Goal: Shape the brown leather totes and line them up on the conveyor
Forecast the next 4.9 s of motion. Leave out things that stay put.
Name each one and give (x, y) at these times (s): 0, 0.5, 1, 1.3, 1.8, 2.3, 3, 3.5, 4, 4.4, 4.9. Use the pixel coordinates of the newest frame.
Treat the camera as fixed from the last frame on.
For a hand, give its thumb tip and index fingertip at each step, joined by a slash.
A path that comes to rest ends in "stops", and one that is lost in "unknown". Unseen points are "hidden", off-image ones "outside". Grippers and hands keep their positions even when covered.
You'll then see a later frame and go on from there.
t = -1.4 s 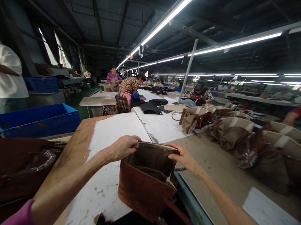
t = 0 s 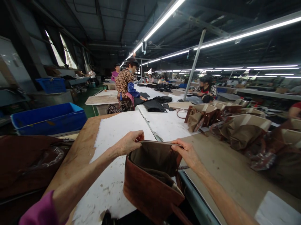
brown leather tote bag: (152, 178) (153, 177) (152, 178) (151, 180) (151, 181) (152, 179) (151, 178) (150, 178) (150, 179) (148, 179) (156, 165)
left hand: (140, 145)/(144, 143) (143, 144)/(146, 143) (145, 144)/(148, 145) (145, 145)/(148, 145) (148, 144)/(148, 147) (148, 144)/(147, 148) (148, 144)/(147, 148) (148, 144)/(147, 149) (147, 145)/(146, 149) (145, 142)/(147, 143) (133, 172)/(124, 149)
right hand: (173, 146)/(170, 146) (173, 146)/(170, 147) (171, 145)/(169, 145) (160, 144)/(160, 146) (152, 143)/(153, 146) (175, 146)/(172, 146) (168, 146)/(166, 147) (169, 146)/(166, 147) (153, 146)/(155, 148) (151, 145)/(151, 146) (164, 141)/(168, 144)

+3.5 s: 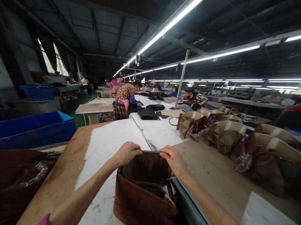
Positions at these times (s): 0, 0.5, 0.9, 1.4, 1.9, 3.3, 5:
brown leather tote bag: (143, 186) (143, 188) (141, 188) (148, 173) (149, 174) (151, 177) (148, 177)
left hand: (141, 152)/(140, 157) (140, 152)/(139, 157) (138, 150)/(140, 151) (126, 181)/(118, 158) (127, 169)/(125, 161) (124, 170)/(128, 163) (117, 167)/(124, 160)
right hand: (160, 152)/(158, 154) (146, 154)/(148, 156) (144, 152)/(144, 154) (156, 148)/(160, 151) (156, 152)/(157, 156) (161, 154)/(166, 159) (164, 154)/(167, 159)

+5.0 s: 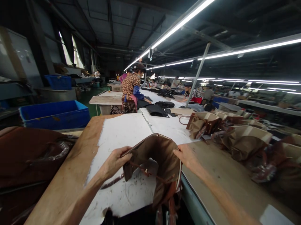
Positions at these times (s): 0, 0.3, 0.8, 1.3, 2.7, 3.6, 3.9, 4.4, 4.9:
brown leather tote bag: (160, 170) (155, 169) (138, 173) (137, 176) (141, 177) (143, 175) (147, 176) (145, 176) (145, 177)
left hand: (132, 155)/(137, 151) (132, 155)/(137, 150) (121, 155)/(126, 154) (122, 154)/(126, 151) (127, 150)/(129, 151) (142, 147)/(143, 146) (139, 148)/(144, 149) (135, 146)/(139, 144) (145, 144)/(148, 144)
right hand: (176, 151)/(179, 156) (166, 148)/(162, 135) (144, 147)/(133, 143) (142, 147)/(142, 152) (145, 142)/(146, 144) (153, 151)/(161, 134) (166, 153)/(165, 154) (163, 151)/(162, 153) (163, 151)/(162, 152)

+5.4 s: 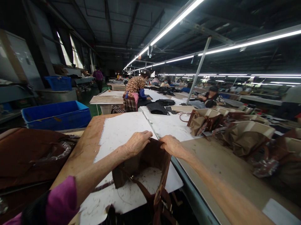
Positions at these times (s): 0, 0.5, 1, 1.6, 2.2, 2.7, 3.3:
left hand: (148, 141)/(152, 139) (149, 141)/(150, 142) (148, 139)/(149, 141) (150, 138)/(153, 138) (149, 138)/(151, 139) (135, 149)/(136, 148) (141, 141)/(139, 143)
right hand: (163, 147)/(162, 148) (158, 150)/(161, 148) (156, 143)/(159, 143) (156, 140)/(157, 143) (156, 139)/(156, 140) (152, 143)/(149, 138) (149, 140)/(150, 143)

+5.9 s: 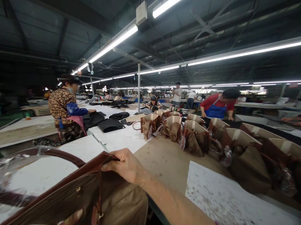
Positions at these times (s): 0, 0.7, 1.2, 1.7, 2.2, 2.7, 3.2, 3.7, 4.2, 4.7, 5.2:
brown leather tote bag: (92, 197) (62, 200) (63, 222) (63, 223) (64, 223) outside outside outside outside (63, 224) (65, 224)
right hand: (103, 170)/(97, 167) (112, 162)/(111, 163) (112, 196)/(111, 198) (97, 177)/(99, 162) (97, 175)/(97, 169) (97, 174)/(98, 169) (93, 174)/(90, 166) (92, 168)/(91, 166) (86, 167)/(88, 170) (95, 163)/(97, 166) (98, 162)/(100, 165)

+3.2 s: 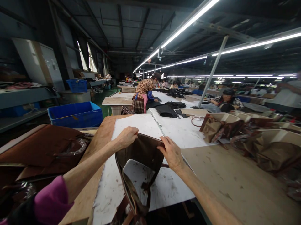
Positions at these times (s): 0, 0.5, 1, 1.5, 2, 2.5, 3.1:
left hand: (135, 136)/(136, 139) (136, 136)/(135, 138) (136, 135)/(136, 137) (139, 137)/(142, 135) (145, 138)/(146, 140) (145, 138)/(144, 141) (144, 137)/(143, 141)
right hand: (160, 146)/(159, 139) (160, 141)/(159, 139) (156, 138)/(156, 141) (162, 139)/(162, 142) (164, 140)/(165, 143) (164, 139)/(166, 143) (163, 138)/(164, 138)

